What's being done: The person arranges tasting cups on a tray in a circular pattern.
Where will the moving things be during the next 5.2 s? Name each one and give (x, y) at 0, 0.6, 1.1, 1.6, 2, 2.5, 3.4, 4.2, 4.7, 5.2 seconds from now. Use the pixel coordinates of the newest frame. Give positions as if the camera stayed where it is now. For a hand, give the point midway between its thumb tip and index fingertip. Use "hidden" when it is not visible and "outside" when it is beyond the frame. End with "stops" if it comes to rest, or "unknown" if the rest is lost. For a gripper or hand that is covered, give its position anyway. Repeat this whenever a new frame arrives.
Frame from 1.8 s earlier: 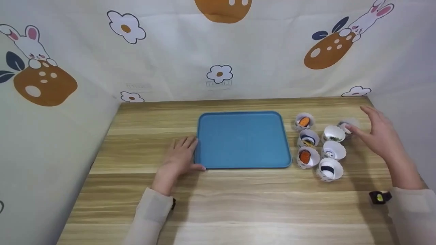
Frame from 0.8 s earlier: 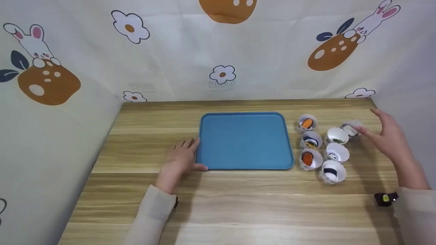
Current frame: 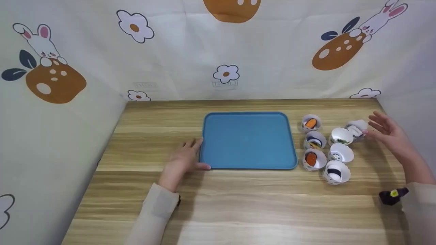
grey paper cup with white sushi: (356, 130) (356, 130) (356, 130) (355, 129) (356, 129) (356, 129) (361, 128) (361, 125) (363, 122) (354, 121)
right hand: (367, 122) (363, 124) (356, 127) (354, 130) (353, 132) (352, 132) (360, 129) (361, 126) (361, 122) (353, 121)

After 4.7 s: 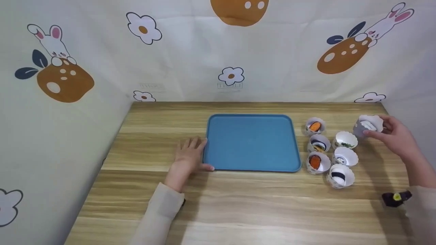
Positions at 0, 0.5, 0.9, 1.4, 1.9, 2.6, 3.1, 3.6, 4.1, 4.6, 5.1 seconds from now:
grey paper cup with white sushi: (368, 126) (359, 124) (350, 122) (339, 120) (327, 117) (311, 117) (299, 115) (286, 114) (280, 115) (278, 115) (276, 116)
right hand: (366, 126) (358, 125) (349, 123) (339, 120) (326, 118) (310, 116) (297, 115) (284, 115) (278, 115) stops

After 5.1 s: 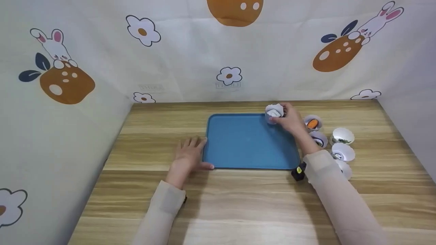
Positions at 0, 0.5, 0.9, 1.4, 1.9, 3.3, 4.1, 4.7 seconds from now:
grey paper cup with white sushi: (274, 114) (274, 116) (273, 116) (273, 117) (274, 117) (262, 117) stops
right hand: (273, 114) (273, 115) (272, 116) (272, 117) (272, 117) (259, 118) (262, 116) (268, 113)

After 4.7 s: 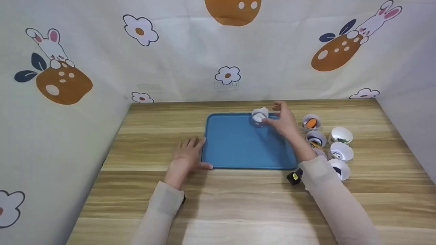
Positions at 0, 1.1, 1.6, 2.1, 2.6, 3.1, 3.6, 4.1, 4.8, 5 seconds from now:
right hand: (267, 113) (290, 113) (308, 114) (329, 114) (347, 119) (352, 126) (347, 131) (344, 138) stops

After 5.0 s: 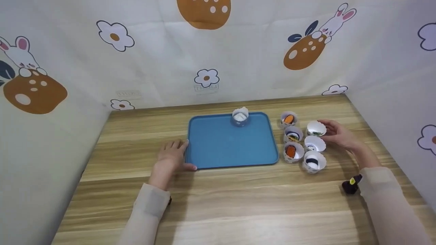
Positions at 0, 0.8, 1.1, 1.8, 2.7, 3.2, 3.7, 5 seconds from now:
white patterned paper cup with green sushi: (316, 129) (317, 128) (319, 127) (320, 124) (314, 118) (305, 116) (293, 117) (265, 119)
right hand: (316, 132) (316, 130) (317, 130) (318, 126) (312, 119) (303, 117) (290, 117) (264, 120)

